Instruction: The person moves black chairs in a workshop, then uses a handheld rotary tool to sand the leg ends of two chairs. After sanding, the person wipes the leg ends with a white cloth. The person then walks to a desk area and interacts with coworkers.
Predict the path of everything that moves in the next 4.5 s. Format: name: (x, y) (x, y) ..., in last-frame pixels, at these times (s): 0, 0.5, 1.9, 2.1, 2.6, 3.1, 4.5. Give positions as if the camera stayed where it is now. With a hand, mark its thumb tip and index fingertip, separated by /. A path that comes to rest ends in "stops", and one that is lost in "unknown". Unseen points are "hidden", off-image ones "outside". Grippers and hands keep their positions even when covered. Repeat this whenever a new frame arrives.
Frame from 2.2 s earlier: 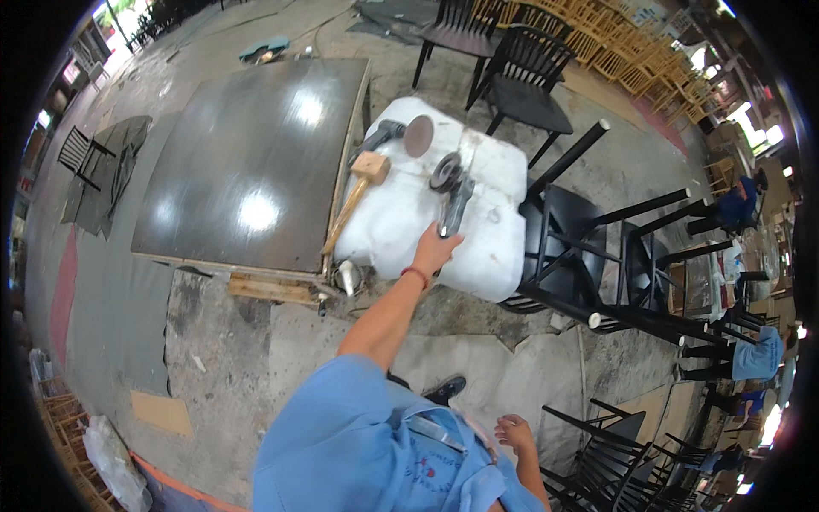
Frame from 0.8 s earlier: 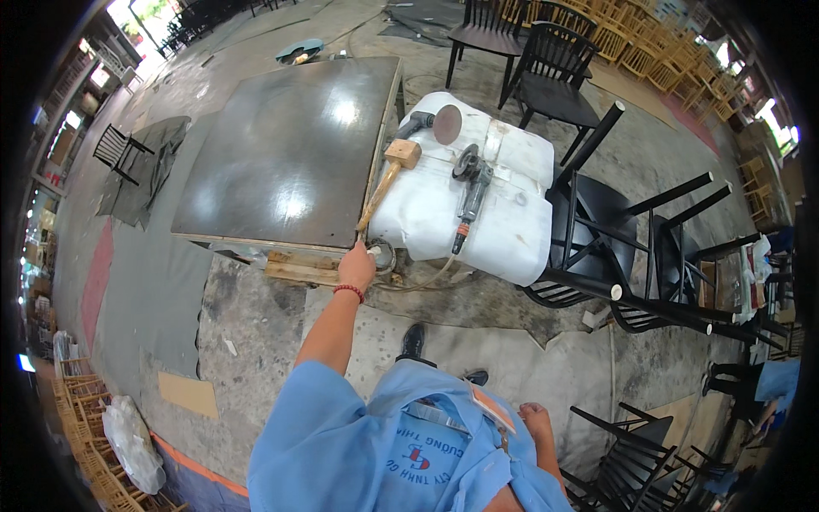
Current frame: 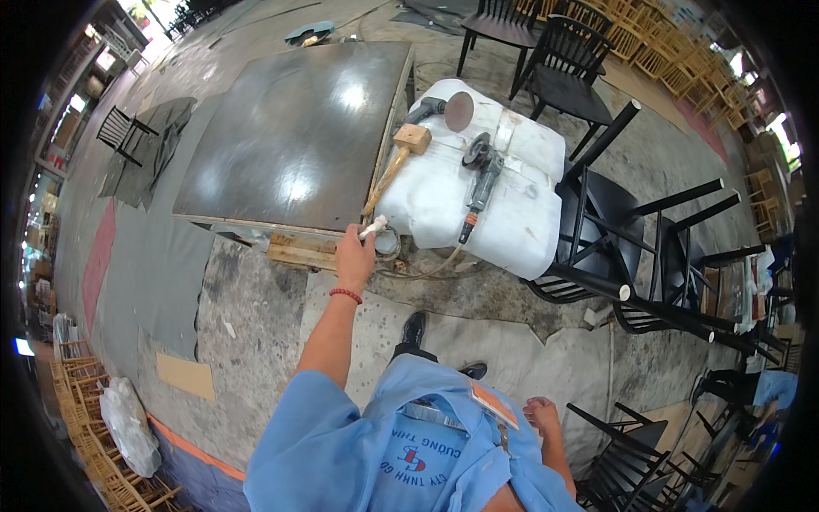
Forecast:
white rolled cloth swab: (374, 228) (371, 240) (653, 350) (657, 322) (639, 299) (664, 304) (719, 345)
black spindle-back chair: (599, 234) (599, 234) (599, 234) (602, 240) (603, 236) (601, 234) (620, 240)
left hand: (372, 234)/(364, 233) (372, 249)/(365, 251) (585, 327)/(584, 313) (604, 305)/(611, 280) (604, 308)/(614, 282) (604, 309)/(616, 284) (643, 289)/(603, 297)
right hand: (530, 401)/(527, 401) (534, 402)/(532, 403) (623, 363)/(640, 347) (644, 327)/(651, 317) (634, 305)/(638, 299) (661, 310)/(664, 306) (711, 347)/(711, 345)

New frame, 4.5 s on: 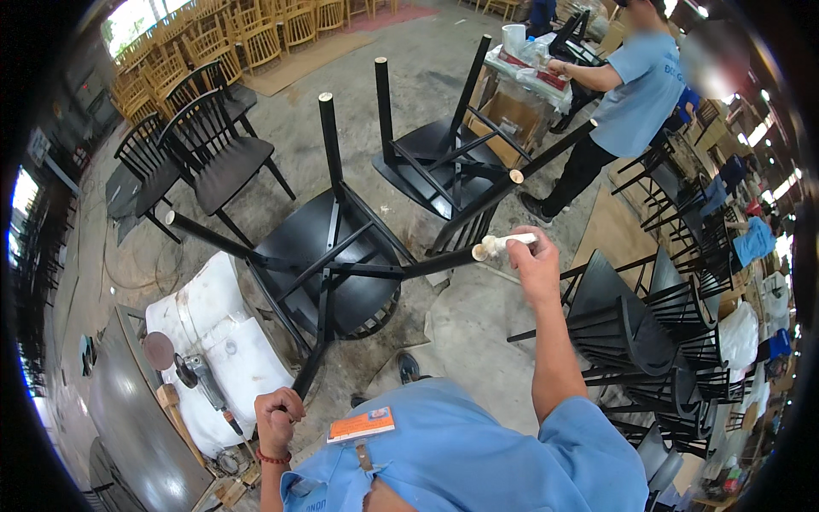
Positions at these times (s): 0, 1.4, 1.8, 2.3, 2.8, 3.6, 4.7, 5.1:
white rolled cloth swab: (505, 242) (374, 88) (338, 90) (339, 89) (235, 121) (173, 206) (175, 456) (228, 455)
left hand: (278, 416)/(295, 417) (263, 404)/(299, 415) (262, 397)/(298, 412) (259, 400)/(299, 415) (223, 448)/(256, 432) (380, 455)/(383, 463) outside outside
right hand: (505, 244)/(506, 237) (378, 84)/(378, 86) (340, 85)/(345, 88) (339, 85)/(342, 86) (237, 116)/(238, 116) (170, 200)/(175, 197) (178, 456)/(171, 443) (230, 456)/(236, 453)

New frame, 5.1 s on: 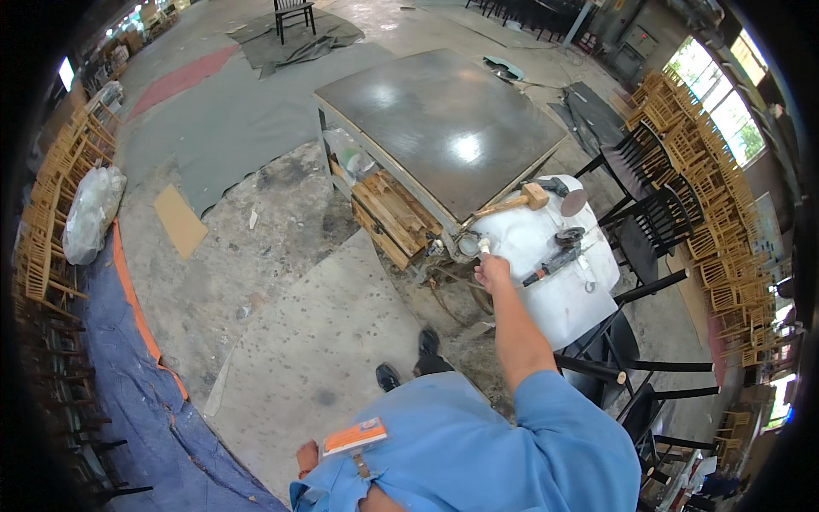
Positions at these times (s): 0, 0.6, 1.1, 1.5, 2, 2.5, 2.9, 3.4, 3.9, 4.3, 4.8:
left hand: (316, 437)/(318, 443) (228, 296)/(231, 305) (230, 213)/(216, 218) (231, 111)/(224, 90) (224, 42)/(238, 47) (243, 10)/(243, 8) (254, 3)/(263, 7) outside outside outside outside
right hand: (484, 252)/(482, 258) (476, 253)/(480, 262) (358, 143)/(365, 147) (218, 110)/(222, 123) (222, 44)/(221, 42) (247, 15)/(240, 25) outside/(257, 3) outside (303, 12)/(306, 15) (296, 9)/(297, 11) outside

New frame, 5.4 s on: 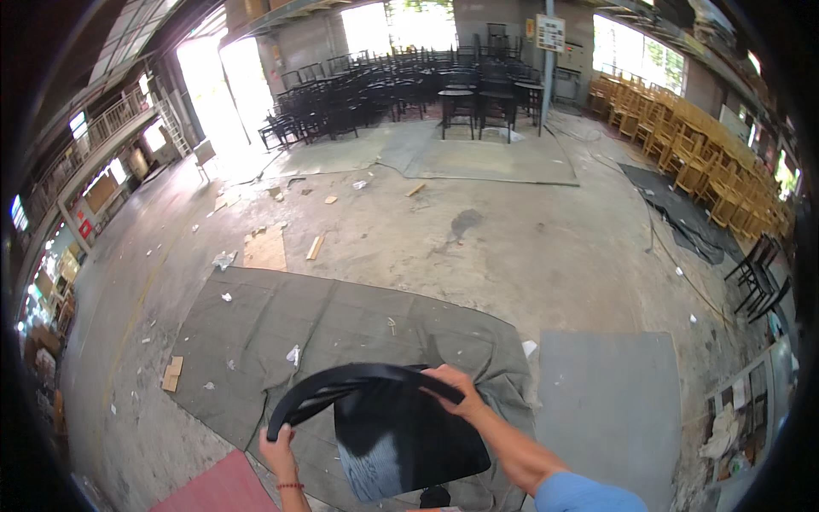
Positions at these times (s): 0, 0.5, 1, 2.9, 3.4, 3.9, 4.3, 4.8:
black spindle-back chair: (397, 429) (618, 451) hidden hidden hidden hidden hidden hidden
left hand: (285, 426)/(282, 426) (584, 348)/(591, 329) unknown
right hand: (425, 389)/(420, 371) (715, 467)/(737, 444) unknown

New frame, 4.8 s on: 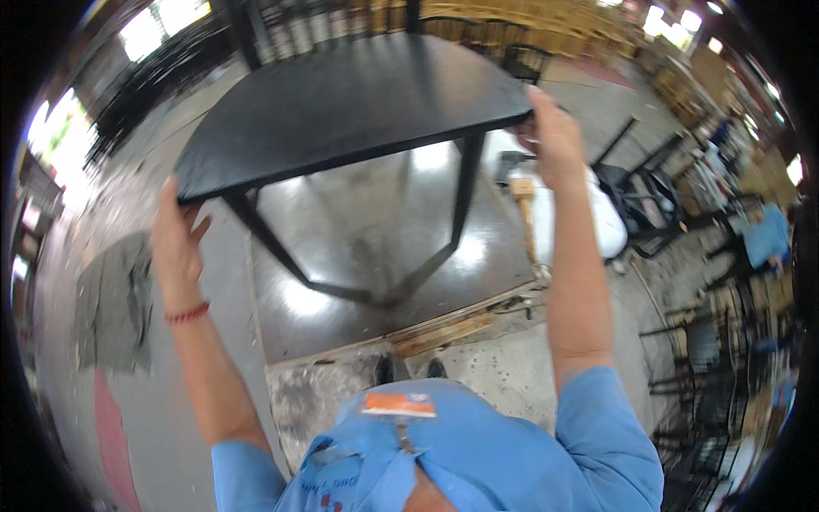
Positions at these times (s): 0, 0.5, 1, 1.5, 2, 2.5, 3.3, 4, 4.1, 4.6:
black spindle-back chair: (636, 205) (636, 205) (636, 205) (636, 205) (636, 205) (651, 204) (687, 262) (696, 381) (692, 386) (700, 425)
black spindle-back chair: (352, 109) (343, 109) (374, 109) (444, 76) stops
left hand: (170, 180)/(184, 183) (177, 176)/(185, 180) (164, 196)/(176, 192) (457, 312)/(455, 313) (645, 283)/(641, 281) (659, 244)/(659, 235) (746, 200)/(743, 197) (730, 271)/(726, 275) (702, 290)/(695, 291) (674, 407)/(661, 403)
right hand: (526, 91)/(511, 103) (525, 94)/(513, 106) (525, 213)/(518, 235) (534, 415)/(530, 425) (609, 430)/(604, 431) (616, 430)/(614, 431) (662, 397)/(649, 403) (709, 437)/(706, 437) (723, 427)/(720, 428) (702, 427)/(703, 418)

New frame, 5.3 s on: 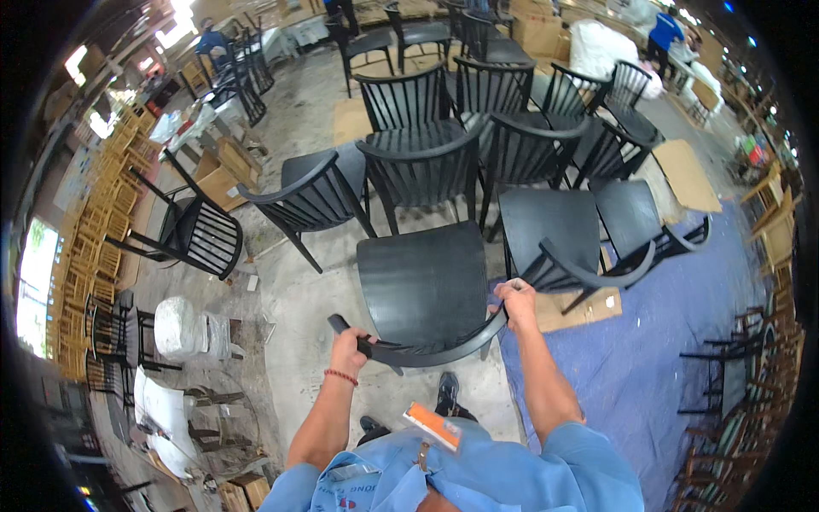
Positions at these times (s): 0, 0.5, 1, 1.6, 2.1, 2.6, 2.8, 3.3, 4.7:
black spindle-back chair: (422, 292) (445, 267) (437, 264) stops
left hand: (364, 331)/(359, 329) (404, 305)/(396, 304) (327, 450)/(325, 442) outside outside unknown
right hand: (500, 290)/(501, 290) (527, 259)/(526, 259) (434, 360)/(440, 362) (152, 494)/(161, 488) unknown

